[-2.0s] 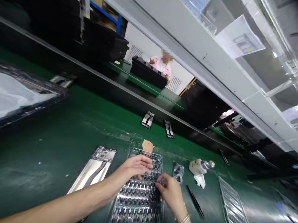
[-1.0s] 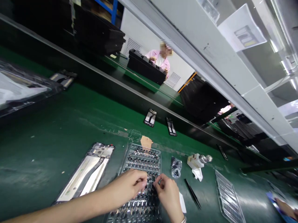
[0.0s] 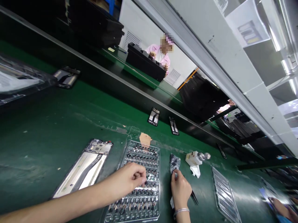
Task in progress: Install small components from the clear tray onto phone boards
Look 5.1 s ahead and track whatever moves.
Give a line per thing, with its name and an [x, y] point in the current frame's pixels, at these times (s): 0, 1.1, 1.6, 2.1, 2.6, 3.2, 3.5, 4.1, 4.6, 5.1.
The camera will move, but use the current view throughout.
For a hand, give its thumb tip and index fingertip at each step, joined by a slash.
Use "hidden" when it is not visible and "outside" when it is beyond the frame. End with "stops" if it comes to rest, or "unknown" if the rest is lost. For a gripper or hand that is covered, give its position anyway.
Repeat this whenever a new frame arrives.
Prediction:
open phone assembly with black flex cable: [154, 116] [154, 116] [154, 116] [162, 117] [143, 140] [156, 188] [151, 187] [150, 188] [142, 195] [137, 197]
tiny black camera component: [144, 184] [147, 183] [148, 177] [149, 175] [143, 146] [150, 167] hidden hidden hidden hidden
left hand: [147, 180]/[142, 188] [150, 180]/[145, 189] [152, 173]/[148, 182] [153, 172]/[146, 179] [145, 143]/[145, 148] [145, 162]/[149, 169] [144, 175]/[148, 177] [146, 170]/[150, 160] [145, 184]/[151, 175] [146, 175]/[145, 179]
right hand: [175, 173]/[174, 172] [149, 184]/[148, 183] [164, 136]/[165, 135] [161, 122]/[164, 121] [149, 162]/[159, 146] [159, 174]/[156, 164] [154, 175]/[150, 168] [158, 173]/[153, 165] [153, 175]/[153, 184] [150, 177]/[149, 186]

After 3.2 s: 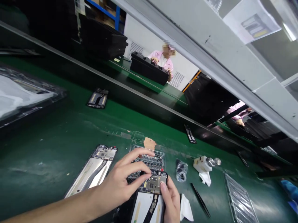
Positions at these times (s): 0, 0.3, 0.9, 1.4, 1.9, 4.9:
open phone assembly with black flex cable: [149, 201] [145, 200] [146, 199] [141, 206] [136, 208] [176, 128]
left hand: [146, 169]/[151, 176] [145, 183]/[150, 185] [148, 177]/[152, 166] [147, 193]/[154, 183] [149, 182]/[148, 186] unknown
right hand: [162, 182]/[159, 171] [156, 183]/[153, 175] [161, 181]/[156, 172] [156, 183]/[157, 193] [153, 185]/[153, 195] [163, 183]/[161, 183]

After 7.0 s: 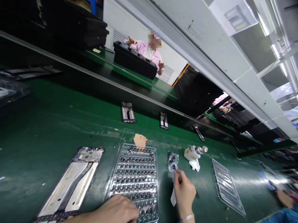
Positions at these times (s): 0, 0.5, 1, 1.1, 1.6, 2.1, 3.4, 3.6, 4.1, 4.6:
open phone assembly with black flex cable: [128, 112] [128, 112] [128, 112] [128, 112] [128, 112] [128, 112] [148, 109] [148, 112] [128, 202] [120, 209]
tiny black camera component: hidden [138, 213] [135, 186] [136, 186] [136, 187] [135, 176] [134, 167] [128, 151] [140, 188] [136, 173]
right hand: [175, 172]/[174, 173] [176, 167]/[174, 168] [144, 191]/[143, 189] [142, 190]/[139, 190] [142, 189]/[138, 188] [151, 148]/[151, 140] [150, 114]/[154, 111] [151, 124]/[157, 119] [157, 167]/[154, 166] [147, 179]/[143, 180]

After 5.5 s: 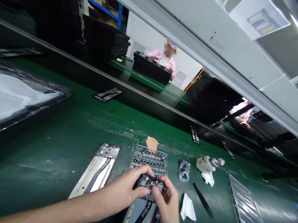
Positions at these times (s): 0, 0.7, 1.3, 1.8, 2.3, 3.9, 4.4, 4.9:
open phone assembly with black flex cable: [143, 203] [140, 206] [140, 188] [134, 193] [133, 194] [168, 123] stops
left hand: [145, 190]/[152, 178] [147, 186]/[151, 186] [149, 197]/[156, 163] [143, 177]/[165, 194] unknown
right hand: [154, 185]/[155, 184] [152, 184]/[154, 196] [160, 177]/[158, 184] [171, 185]/[165, 189] [169, 185]/[165, 191] [164, 142]/[165, 139] [163, 170]/[162, 174] [161, 184]/[158, 185]

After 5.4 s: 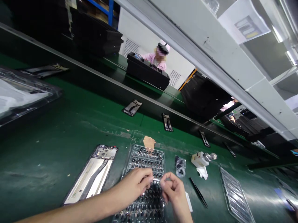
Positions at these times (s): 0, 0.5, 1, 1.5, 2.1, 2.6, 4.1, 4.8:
open phone assembly with black flex cable: [132, 108] [132, 108] [132, 108] [132, 108] [132, 108] [132, 108] [157, 111] [152, 179]
small white wiping cloth: [189, 202] [189, 202] [189, 202] [189, 202] [189, 202] [189, 202] hidden [185, 194]
tiny black camera component: [153, 179] [150, 190] [147, 191] [153, 184] [151, 184] [155, 181] [146, 145] [149, 160]
left hand: [156, 175]/[148, 188] [147, 192]/[144, 202] [144, 193]/[142, 203] [155, 180]/[151, 189] [155, 179]/[150, 188] [157, 176]/[153, 186] [149, 143]/[145, 152] [151, 156]/[145, 164]
right hand: [160, 180]/[160, 185] [164, 182]/[163, 185] [182, 174]/[180, 174] [171, 179]/[170, 179] [156, 188]/[152, 185] [165, 171]/[164, 163] [157, 117]/[159, 115] [186, 195]/[184, 190]

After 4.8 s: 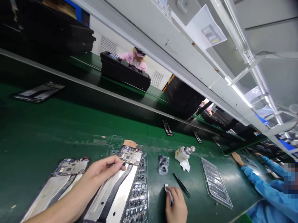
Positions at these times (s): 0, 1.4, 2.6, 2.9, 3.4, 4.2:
open phone assembly with black flex cable: [115, 186] [89, 199] [112, 204] [112, 203] [110, 201] [106, 210]
small white wiping cloth: [168, 190] [136, 179] [163, 195] stops
tiny black camera component: [124, 164] [128, 177] [129, 174] hidden hidden hidden
left hand: [125, 160]/[120, 170] [128, 174]/[125, 184] [117, 184]/[129, 182] [117, 194]/[129, 189] [121, 182]/[132, 179] [129, 193]/[134, 183]
right hand: [169, 190]/[168, 186] [143, 185]/[134, 183] [140, 183]/[133, 179] [139, 184]/[133, 181] [140, 182]/[133, 179] [136, 184]/[136, 192]

